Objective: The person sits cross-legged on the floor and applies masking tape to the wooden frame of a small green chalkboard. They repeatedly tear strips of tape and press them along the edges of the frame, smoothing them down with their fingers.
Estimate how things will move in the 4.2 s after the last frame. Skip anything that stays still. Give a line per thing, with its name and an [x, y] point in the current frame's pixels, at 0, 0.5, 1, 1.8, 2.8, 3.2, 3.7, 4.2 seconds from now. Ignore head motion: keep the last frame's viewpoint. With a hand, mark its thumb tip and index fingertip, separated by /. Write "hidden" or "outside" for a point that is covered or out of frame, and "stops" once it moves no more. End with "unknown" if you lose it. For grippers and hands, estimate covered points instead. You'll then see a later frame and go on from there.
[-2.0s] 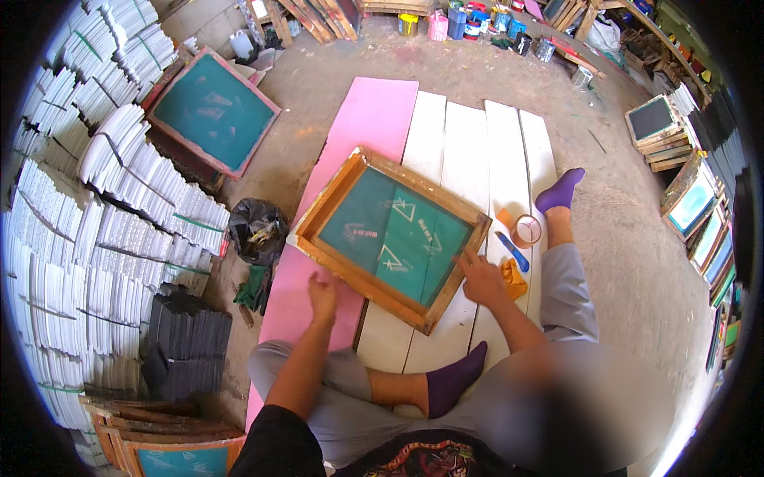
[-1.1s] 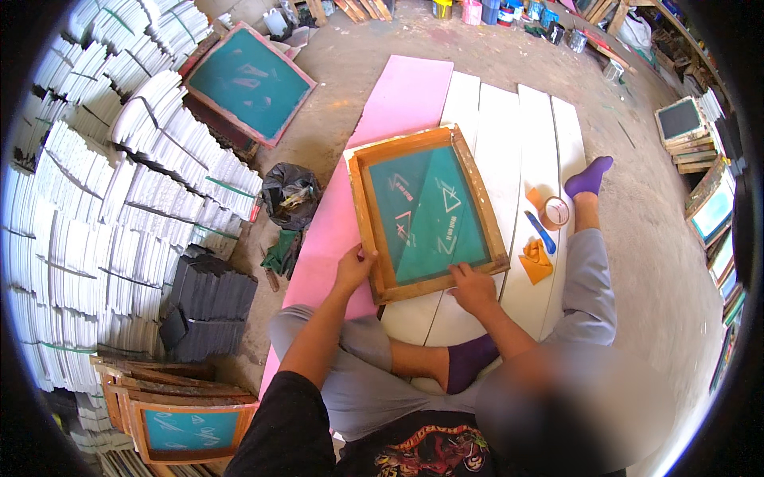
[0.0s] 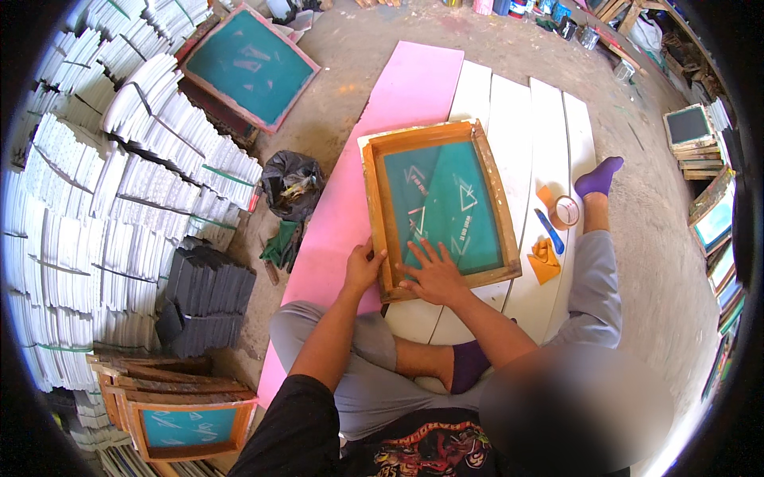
roll of brown tape: [563, 211] [563, 211] [563, 211] [564, 210] [472, 289] [455, 289] [456, 293] [473, 302]
left hand: [384, 252]/[375, 232] [385, 251]/[377, 231] [384, 252]/[375, 235] [381, 237]/[368, 222] [458, 261]/[451, 251] [431, 255]/[428, 248] [424, 249]/[425, 247] [419, 264]/[413, 263]
right hand: [403, 286]/[403, 269] [403, 284]/[404, 275] [407, 288]/[410, 282] [543, 202]/[552, 197] [465, 257]/[459, 251] [475, 281]/[480, 260] [444, 300]/[468, 265] [467, 297]/[469, 263]

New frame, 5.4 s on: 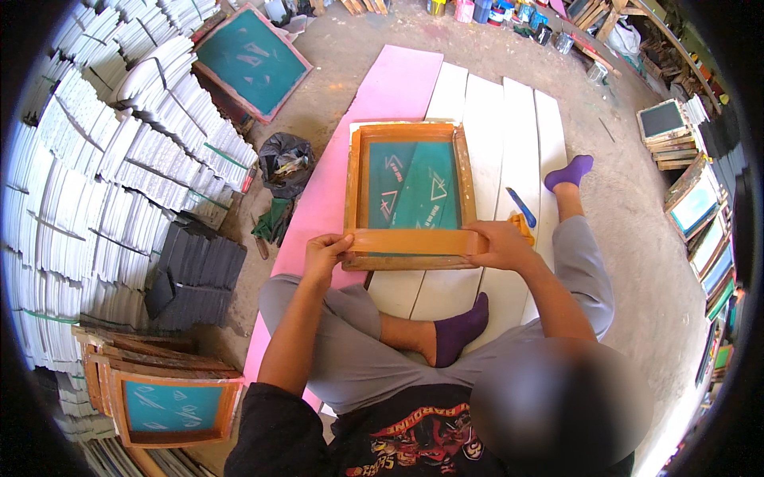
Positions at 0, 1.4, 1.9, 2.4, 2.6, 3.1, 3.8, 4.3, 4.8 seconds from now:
roll of brown tape: [477, 243] [500, 250] [501, 247] [502, 246] [504, 246] [500, 245] [501, 244] stops
left hand: [350, 235]/[351, 240] [348, 252]/[343, 257] [349, 253]/[343, 257] [347, 253]/[343, 257] [350, 252]/[345, 255] [350, 251]/[346, 255] [351, 250]/[346, 254] [349, 243]/[346, 245] [358, 251]/[351, 251]
right hand: [467, 260]/[467, 230] [492, 259]/[499, 242] [491, 256]/[499, 241] [492, 254]/[488, 233] [495, 251]/[477, 239] [467, 265]/[473, 239] [485, 238]/[493, 227] [494, 241]/[495, 234] [487, 239]/[501, 221]

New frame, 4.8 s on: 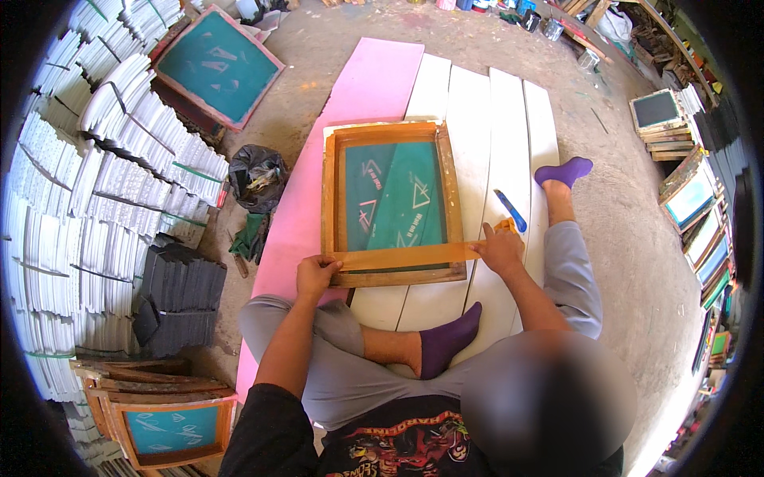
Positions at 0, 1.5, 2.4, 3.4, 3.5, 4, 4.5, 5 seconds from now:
roll of brown tape: [495, 248] hidden [496, 247] [496, 247] [496, 247] [496, 247] [493, 247] [517, 238]
blue utility knife: [511, 211] [481, 227] [460, 253] [458, 253] [458, 253] [457, 265] [496, 240] [528, 235]
right hand: [474, 244]/[488, 224] [487, 238]/[489, 229] [461, 270]/[462, 246] [459, 276]/[463, 249] [461, 278]/[464, 251] [462, 289]/[463, 262] [487, 257]/[503, 230] [527, 255]/[527, 232]

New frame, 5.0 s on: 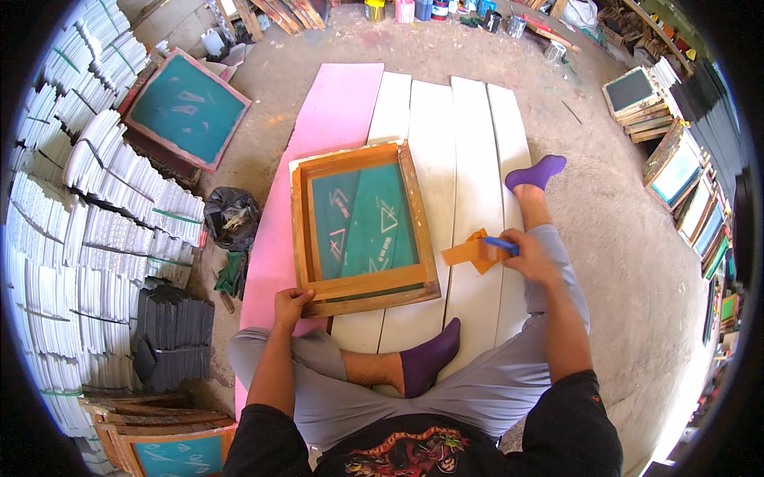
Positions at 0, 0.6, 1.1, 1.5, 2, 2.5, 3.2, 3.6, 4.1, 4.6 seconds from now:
roll of brown tape: [489, 249] [484, 204] stops
blue utility knife: [500, 244] [478, 222] [485, 235] stops
left hand: [313, 292]/[310, 295] [308, 297]/[306, 300] [309, 291]/[307, 290] [302, 283]/[302, 281] [306, 285]/[306, 284] [307, 288]/[305, 286] stops
right hand: [502, 264]/[500, 241] [483, 229]/[492, 204] [418, 270]/[418, 256] [426, 266]/[428, 259] [436, 265]/[437, 262] [432, 261]/[434, 257] [437, 267]/[440, 264] [447, 263]/[449, 258] [440, 270]/[443, 260] [435, 282]/[436, 277]

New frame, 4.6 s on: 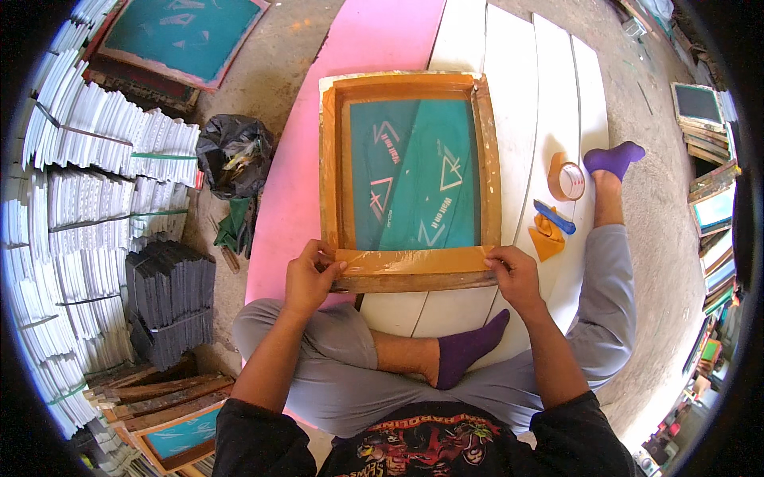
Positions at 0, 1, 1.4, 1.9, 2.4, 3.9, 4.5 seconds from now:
left hand: [342, 262]/[332, 255] [345, 271]/[345, 267] [342, 282]/[345, 276] [343, 278]/[343, 277] [344, 279]/[345, 276] [345, 272]/[344, 272] [346, 272]/[346, 271]
right hand: [492, 263]/[493, 256] [486, 261]/[484, 258] [488, 267]/[484, 267] [489, 265]/[491, 266] [484, 268]/[487, 268] [478, 267]/[481, 269] [479, 265]/[480, 268]

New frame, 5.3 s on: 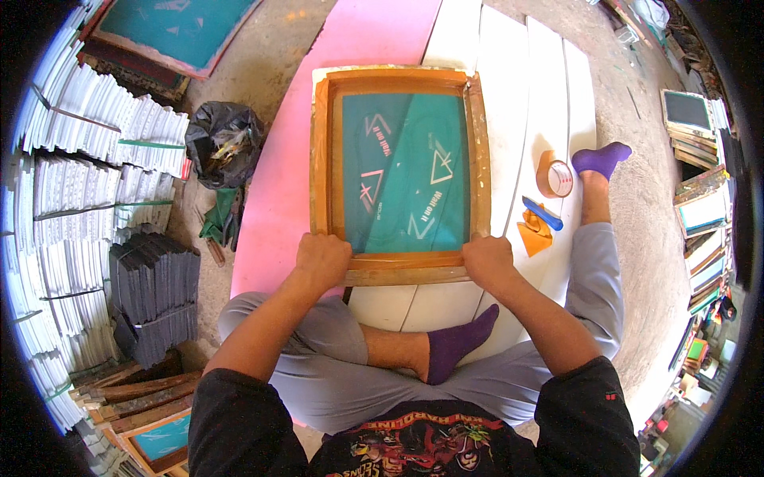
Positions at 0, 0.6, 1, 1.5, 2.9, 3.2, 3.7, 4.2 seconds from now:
left hand: [334, 259]/[334, 260] [367, 289]/[355, 259] [362, 292]/[359, 261] [358, 293]/[359, 258] [334, 227]/[318, 217] stops
right hand: [473, 257]/[474, 256] [455, 278]/[460, 257] [457, 290]/[463, 254] [457, 284]/[460, 260] [341, 292]/[351, 261] [341, 293]/[354, 257] [346, 291]/[350, 268] [349, 284]/[348, 255]

